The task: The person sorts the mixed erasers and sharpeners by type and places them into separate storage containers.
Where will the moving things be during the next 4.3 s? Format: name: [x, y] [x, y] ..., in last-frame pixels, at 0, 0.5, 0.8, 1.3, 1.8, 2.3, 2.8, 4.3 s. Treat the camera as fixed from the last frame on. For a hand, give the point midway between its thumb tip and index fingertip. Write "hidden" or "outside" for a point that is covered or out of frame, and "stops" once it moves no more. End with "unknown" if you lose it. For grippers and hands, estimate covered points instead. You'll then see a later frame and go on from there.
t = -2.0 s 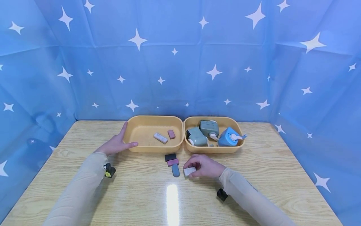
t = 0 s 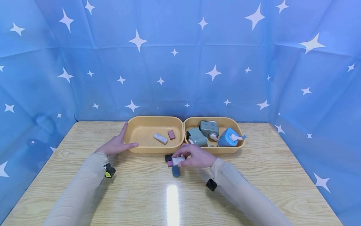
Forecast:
white eraser: [178, 161] [173, 159] [169, 157] [166, 153] [164, 147] [163, 142] [161, 139] [153, 132]
right hand: [179, 162] [173, 160] [169, 158] [167, 155] [165, 148] [164, 143] [162, 140] [154, 133]

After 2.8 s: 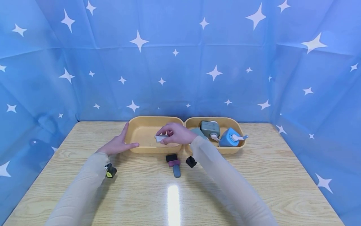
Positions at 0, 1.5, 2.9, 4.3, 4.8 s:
white eraser: [162, 139] [154, 132] [153, 139] stops
right hand: [163, 140] [155, 134] [160, 139] [161, 149] [164, 153]

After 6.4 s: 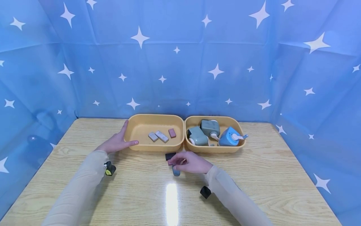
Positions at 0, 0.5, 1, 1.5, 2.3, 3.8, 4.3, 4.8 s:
blue oval eraser: [176, 171] [176, 171] [176, 169] [175, 170] [175, 171] [175, 166] [173, 162] [170, 159]
right hand: [175, 165] [182, 167] [184, 168] [179, 170] [177, 171] [177, 166] [175, 163] [173, 159]

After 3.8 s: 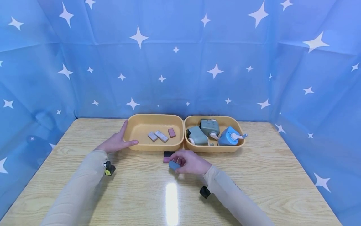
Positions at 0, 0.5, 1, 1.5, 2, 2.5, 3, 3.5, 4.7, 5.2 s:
blue oval eraser: [174, 166] [173, 162] [170, 158] [167, 154] [166, 150] [165, 147] [163, 144] [161, 140] [153, 136] [150, 134]
right hand: [176, 166] [175, 163] [172, 158] [169, 155] [169, 151] [167, 148] [165, 144] [163, 141] [155, 137] [152, 135]

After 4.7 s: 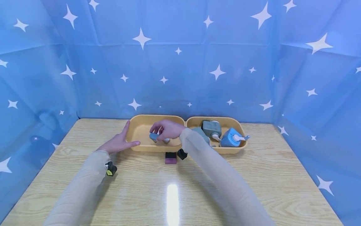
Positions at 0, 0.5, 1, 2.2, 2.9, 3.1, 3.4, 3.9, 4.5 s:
right hand: [157, 137] [154, 136] [157, 135] [167, 146] [169, 157] [170, 159] [173, 164] [180, 165] [179, 165]

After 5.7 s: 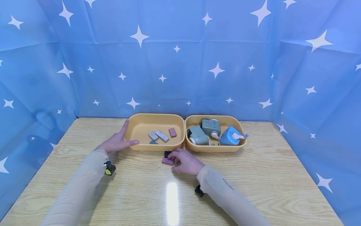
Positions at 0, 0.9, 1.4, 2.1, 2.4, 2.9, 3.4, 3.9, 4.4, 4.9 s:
purple rectangular eraser: [168, 161] [166, 163] [166, 163] [165, 167] [164, 166] [163, 163] [162, 162] [162, 160] [162, 158] [161, 156]
right hand: [174, 165] [172, 165] [171, 165] [169, 167] [169, 167] [169, 164] [168, 162] [168, 160] [168, 159] [167, 157]

